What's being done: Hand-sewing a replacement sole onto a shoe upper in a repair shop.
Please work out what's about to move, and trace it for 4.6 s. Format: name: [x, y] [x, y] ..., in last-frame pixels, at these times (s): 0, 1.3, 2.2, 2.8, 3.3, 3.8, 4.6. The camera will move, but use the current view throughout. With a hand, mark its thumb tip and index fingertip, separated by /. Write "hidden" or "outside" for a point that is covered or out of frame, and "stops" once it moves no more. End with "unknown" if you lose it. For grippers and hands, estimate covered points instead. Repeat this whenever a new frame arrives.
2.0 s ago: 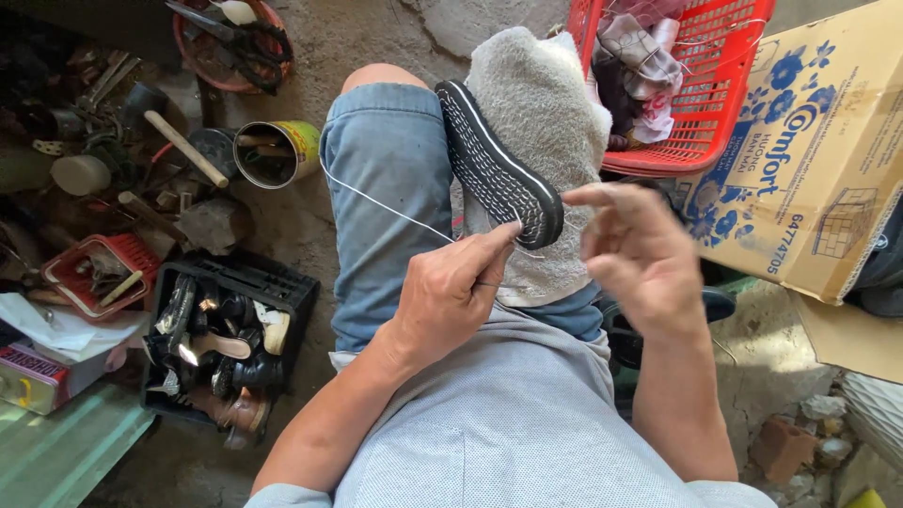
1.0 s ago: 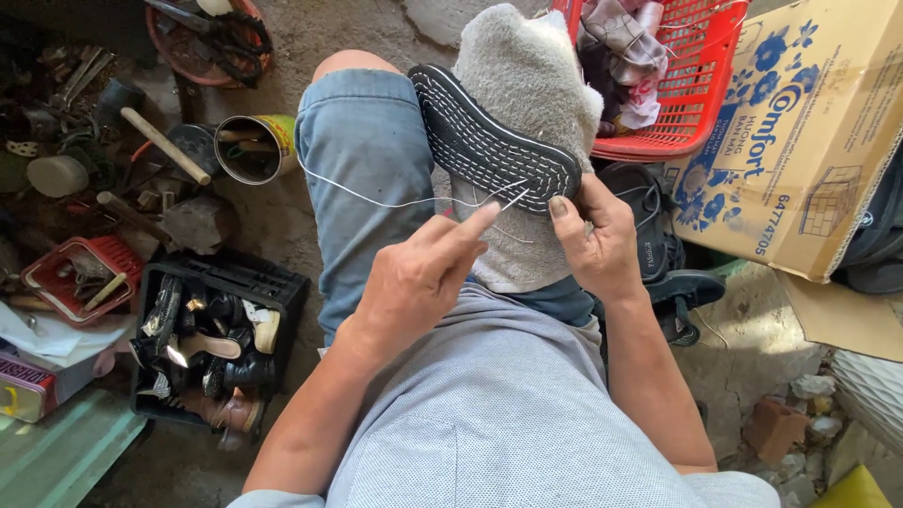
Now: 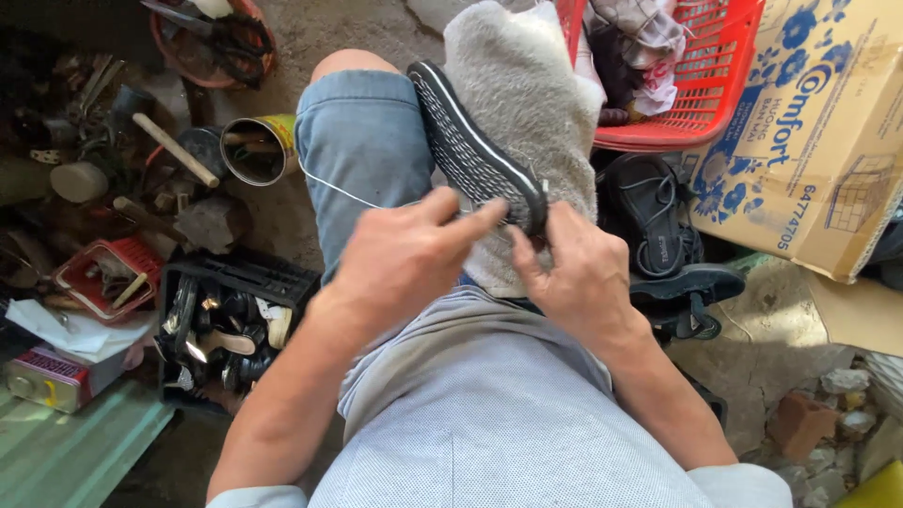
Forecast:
black stitched shoe sole: [476, 152] [445, 149] [436, 155] [434, 154] [461, 148] [465, 142] [486, 158]
white thread: [346, 193] [477, 210] [369, 211] [355, 199] [345, 199] [370, 202] [354, 210]
sewing awl: hidden [446, 206] [295, 247] [410, 247] [452, 229] [415, 264] [495, 259]
left hand: [462, 232]/[501, 211] [425, 205]/[429, 210] [348, 249]/[289, 262] [411, 234]/[415, 202] [446, 217]/[427, 240] [436, 269]/[440, 263] [486, 234]/[496, 218]
right hand: [511, 228]/[541, 244] [504, 197]/[494, 188] [477, 210]/[465, 199] [470, 252]/[487, 190] [498, 222]/[518, 223] [510, 214]/[523, 212] [558, 213]/[560, 220]

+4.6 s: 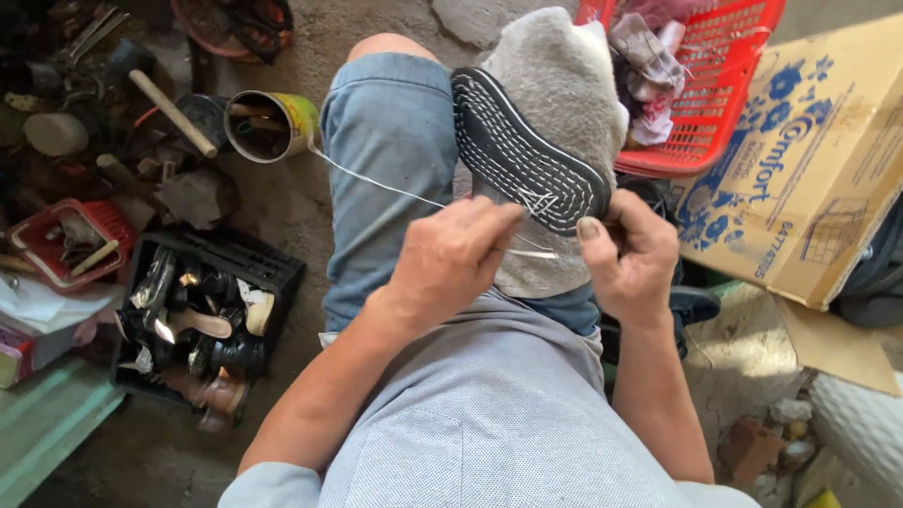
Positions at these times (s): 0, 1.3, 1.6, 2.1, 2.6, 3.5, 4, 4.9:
black stitched shoe sole: [522, 155] [528, 152] [527, 153] [526, 152] [526, 154] [611, 222] [582, 222] [583, 204]
white thread: [388, 189] [403, 190] [403, 191] [398, 189] [391, 185] [420, 188] [424, 178] [446, 168]
sewing awl: [522, 253] [537, 265] [537, 264] [551, 251] [538, 215] [554, 262] [567, 227] [589, 164]
left hand: [515, 227]/[528, 213] [520, 229]/[555, 208] [522, 227]/[554, 208] [527, 218]/[562, 202] [528, 219]/[536, 117] [612, 287]/[572, 211] [517, 194]/[525, 170] [539, 200]/[576, 167]
right hand: [586, 215]/[584, 223] [588, 233]/[592, 197] [605, 211]/[591, 223] [604, 177]/[597, 213] [607, 187]/[606, 224] [634, 221]/[628, 194] [608, 199]/[600, 187] [609, 183]/[600, 172]

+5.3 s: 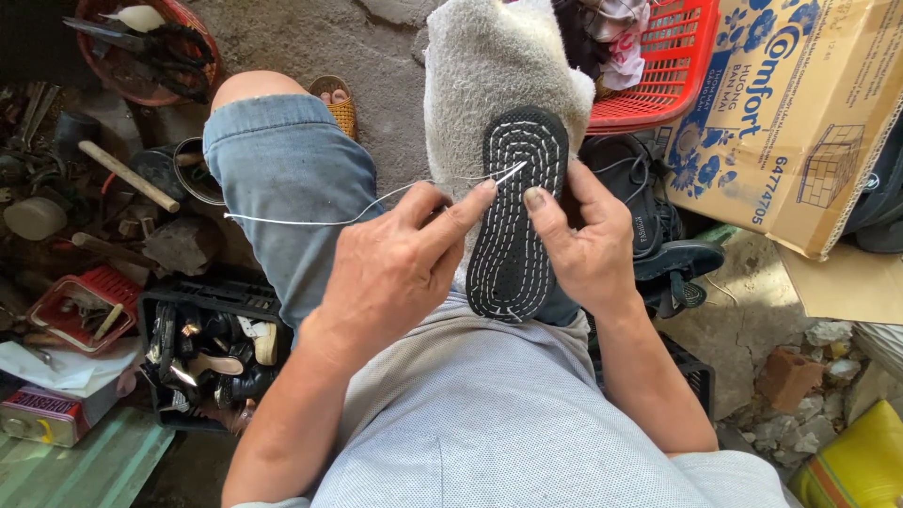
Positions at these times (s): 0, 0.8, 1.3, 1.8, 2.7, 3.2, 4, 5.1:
black stitched shoe sole: [516, 214] [485, 242] [489, 307] [457, 294] [426, 258] [428, 254] [420, 234] [474, 238]
white thread: [350, 222] [265, 233] [299, 337] [482, 287] [503, 164] [323, 212] [371, 208] [361, 235]
sewing awl: [505, 176] [472, 180] hidden hidden hidden [277, 231] [345, 237] hidden
left hand: [464, 225]/[490, 186] [432, 200]/[460, 175] [449, 249]/[465, 244] [399, 240]/[411, 236] [369, 212]/[360, 196] [320, 237]/[257, 268] [366, 211]/[363, 231] [429, 290]/[428, 293]
right hand: [534, 194]/[532, 160] [472, 253]/[506, 192] [538, 252]/[538, 235] [517, 306]/[500, 303] [438, 210]/[369, 166] [436, 208]/[367, 160] [421, 241]/[409, 154] [495, 234]/[498, 157]

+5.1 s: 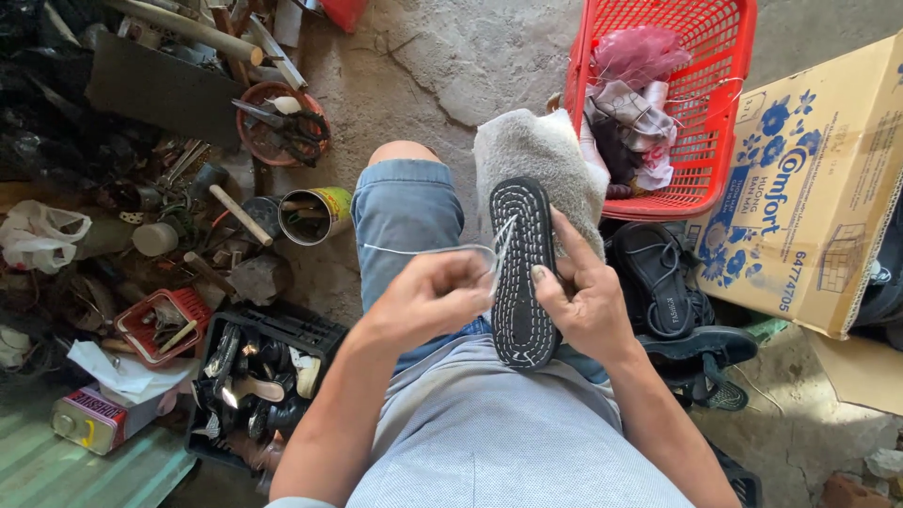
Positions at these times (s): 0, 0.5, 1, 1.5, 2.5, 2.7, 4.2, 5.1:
black stitched shoe sole: [523, 274] [494, 278] [485, 275] [480, 267] [606, 244] [612, 238] [554, 311] [510, 334]
white thread: [444, 250] [385, 237] [378, 222] [389, 221] [407, 233] [405, 232] [404, 224] [463, 231]
sewing awl: hidden [277, 261] [459, 254] [467, 255] [522, 302] [463, 285] hidden [502, 257]
left hand: [490, 298]/[487, 302] [270, 258]/[271, 253] [441, 228]/[446, 227] [455, 229]/[457, 234] [513, 271]/[524, 240] [477, 265]/[485, 225] [471, 263]/[506, 232] [478, 265]/[499, 266]
right hand: [542, 271]/[549, 213] [499, 275]/[499, 222] [629, 260]/[607, 284] [578, 284]/[573, 313] [623, 296]/[641, 261] [635, 264]/[640, 246] [530, 333]/[562, 278] [581, 253]/[586, 234]

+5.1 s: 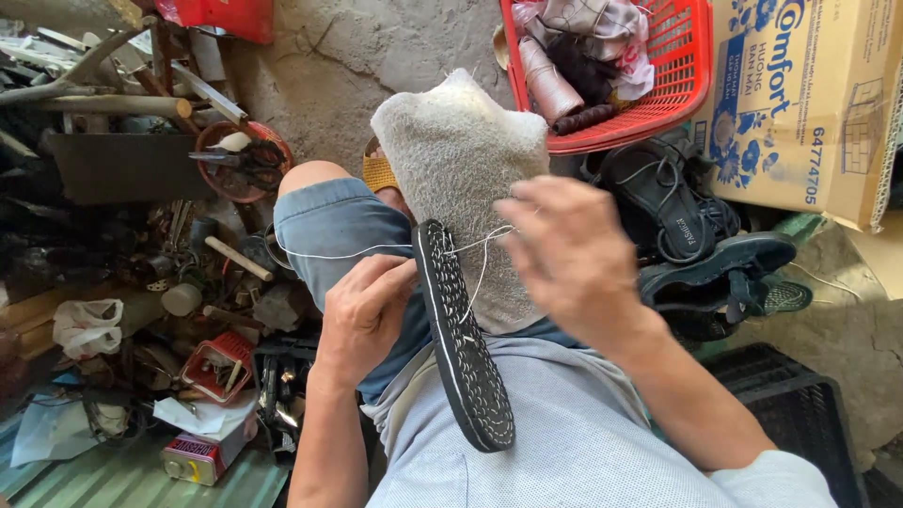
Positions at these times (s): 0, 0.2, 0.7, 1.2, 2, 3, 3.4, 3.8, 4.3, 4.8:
black stitched shoe sole: [460, 336] [458, 337] [460, 336] [438, 318] [444, 311] [444, 312] [435, 312] [439, 304] [456, 304] [460, 304]
white thread: [367, 251] [355, 256] [345, 259] [308, 254] [348, 251] [333, 249] [328, 249] [313, 298] [318, 266] [331, 277]
sewing awl: [432, 257] [438, 258] [432, 257] [405, 273] [370, 293] [386, 288] [387, 284] [393, 288] [400, 293] [433, 308]
left hand: [409, 274]/[430, 269] [407, 272]/[427, 267] [416, 272]/[429, 266] [382, 263]/[392, 264] [384, 292]/[360, 310] [386, 263]/[391, 273] [403, 267]/[403, 266] [257, 356]/[259, 357] [385, 279]/[370, 246] [410, 284]/[416, 267]
right hand: [508, 232]/[503, 212] [472, 256]/[469, 252] [477, 255]/[453, 255] [436, 265]/[389, 243] [455, 273]/[432, 256] [468, 339]/[468, 248] [446, 356]/[447, 268] [455, 327]/[453, 271] [529, 301]/[517, 286] [597, 249]/[575, 288]

